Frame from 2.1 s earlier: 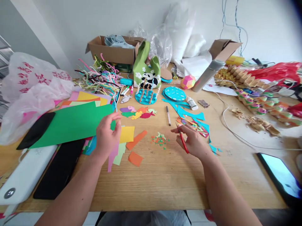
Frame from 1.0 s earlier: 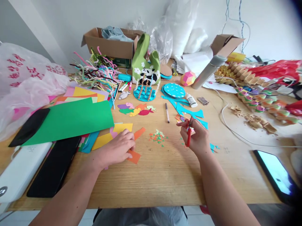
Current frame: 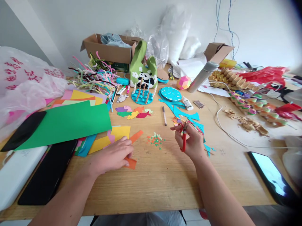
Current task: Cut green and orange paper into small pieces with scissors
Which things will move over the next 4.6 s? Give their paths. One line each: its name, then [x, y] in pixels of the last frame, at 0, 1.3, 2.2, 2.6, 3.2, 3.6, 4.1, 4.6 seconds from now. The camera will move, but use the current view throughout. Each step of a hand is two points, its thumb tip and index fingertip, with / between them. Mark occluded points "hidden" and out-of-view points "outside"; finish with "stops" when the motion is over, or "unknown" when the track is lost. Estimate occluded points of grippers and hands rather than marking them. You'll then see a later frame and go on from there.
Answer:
red-handled scissors: [184, 135] [161, 148] [163, 144] [157, 150] [152, 156] stops
squarish orange paper piece: [131, 163] [144, 148] [147, 151] [137, 137] stops
left hand: [126, 160]/[127, 160] [147, 150]/[146, 152] [148, 150]/[143, 154] [138, 136]/[137, 140] [138, 134]/[136, 137] stops
right hand: [178, 133]/[175, 132] [148, 154]/[153, 154] [150, 145]/[154, 145] [152, 144]/[152, 158] [142, 155]/[149, 164] stops

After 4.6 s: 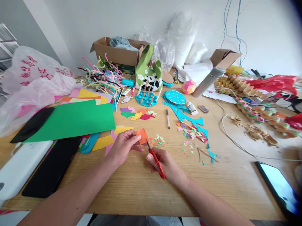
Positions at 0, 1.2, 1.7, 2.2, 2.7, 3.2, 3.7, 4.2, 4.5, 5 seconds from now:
squarish orange paper piece: [142, 136] [143, 136] [142, 136] [142, 136] [143, 137] [143, 137] [144, 139] [144, 140] stops
left hand: [143, 136]/[141, 138] [143, 137]/[141, 140] [143, 137]/[141, 140] [143, 137]/[141, 140] [143, 137]/[142, 140] [143, 137]/[142, 141] [145, 139]/[144, 142] stops

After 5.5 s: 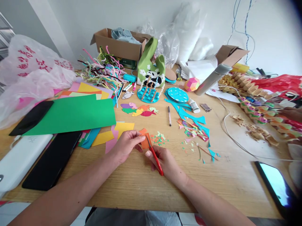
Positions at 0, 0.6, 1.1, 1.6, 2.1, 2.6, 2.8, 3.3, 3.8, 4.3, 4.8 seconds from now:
red-handled scissors: [154, 154] [154, 155] [154, 155] [169, 147] [174, 144] stops
squarish orange paper piece: [144, 140] [144, 141] [143, 145] [137, 151] stops
left hand: [146, 137]/[145, 141] [147, 139]/[145, 143] [147, 139]/[144, 142] [137, 135]/[134, 141] [146, 141]/[145, 140] [143, 138]/[143, 138] [143, 134]/[142, 134] [145, 133]/[145, 133] [140, 130]/[145, 129] stops
right hand: [144, 151]/[149, 159] [144, 151]/[149, 159] [144, 153]/[151, 161] [163, 139]/[164, 153] [168, 136]/[168, 150] [168, 135]/[168, 150] [168, 135]/[168, 149] [167, 135]/[167, 149] [167, 136]/[167, 149] stops

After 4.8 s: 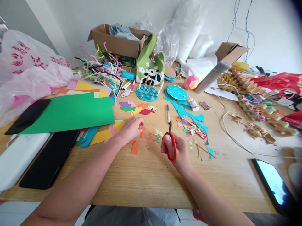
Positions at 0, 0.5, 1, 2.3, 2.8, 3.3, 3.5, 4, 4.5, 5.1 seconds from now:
narrow orange paper strip: [142, 132] [142, 132] [143, 132] [142, 131] [143, 130] [144, 130] [143, 129] [143, 129] [156, 134] [156, 138]
left hand: [140, 129]/[143, 127] [141, 128]/[143, 128] [139, 128]/[142, 128] [139, 126]/[140, 128] [142, 136]/[141, 140] [140, 135]/[142, 136] [139, 134]/[141, 136] [140, 130]/[143, 131] [154, 132]/[155, 130] [158, 140]/[156, 137]
right hand: [163, 135]/[164, 147] [162, 135]/[164, 148] [162, 135]/[163, 148] [161, 135]/[163, 149] [162, 135]/[164, 148] [162, 135]/[164, 148] [162, 136]/[164, 148] [163, 136]/[164, 148] [158, 137]/[161, 138] [160, 136]/[165, 138]

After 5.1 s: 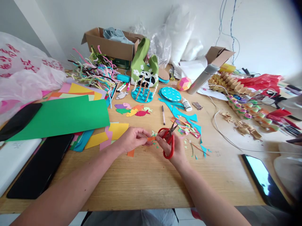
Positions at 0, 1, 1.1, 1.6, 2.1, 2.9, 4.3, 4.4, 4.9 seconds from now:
red-handled scissors: [168, 139] [175, 139] [179, 139] [184, 148] [174, 159] [168, 164] stops
narrow orange paper strip: [151, 139] [151, 143] [150, 144] [164, 130] [163, 133] [163, 136] stops
left hand: [153, 140]/[152, 138] [151, 149]/[149, 147] [148, 151]/[147, 150] [166, 136]/[163, 135] [165, 137]/[162, 137] [167, 140]/[163, 140] [168, 141]/[165, 141] stops
right hand: [155, 137]/[160, 139] [162, 137]/[164, 139] [167, 134]/[167, 138] [181, 139]/[169, 147] [170, 150]/[164, 161] [161, 155]/[159, 167] stops

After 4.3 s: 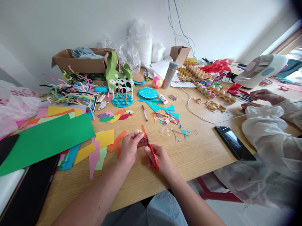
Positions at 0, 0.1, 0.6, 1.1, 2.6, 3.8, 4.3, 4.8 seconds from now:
red-handled scissors: [152, 151] [152, 151] [152, 152] [152, 151] [164, 146] [164, 144] [156, 153] [155, 153]
left hand: [146, 133]/[146, 135] [146, 133]/[146, 135] [147, 134]/[146, 136] [148, 135]/[147, 137] [149, 136]/[147, 136] [151, 138]/[149, 140] stops
right hand: [142, 147]/[148, 158] [142, 147]/[148, 158] [142, 147]/[147, 158] [143, 147]/[146, 156] [164, 136]/[156, 148] [156, 137]/[154, 145] [148, 147]/[150, 159] [147, 148]/[150, 159]

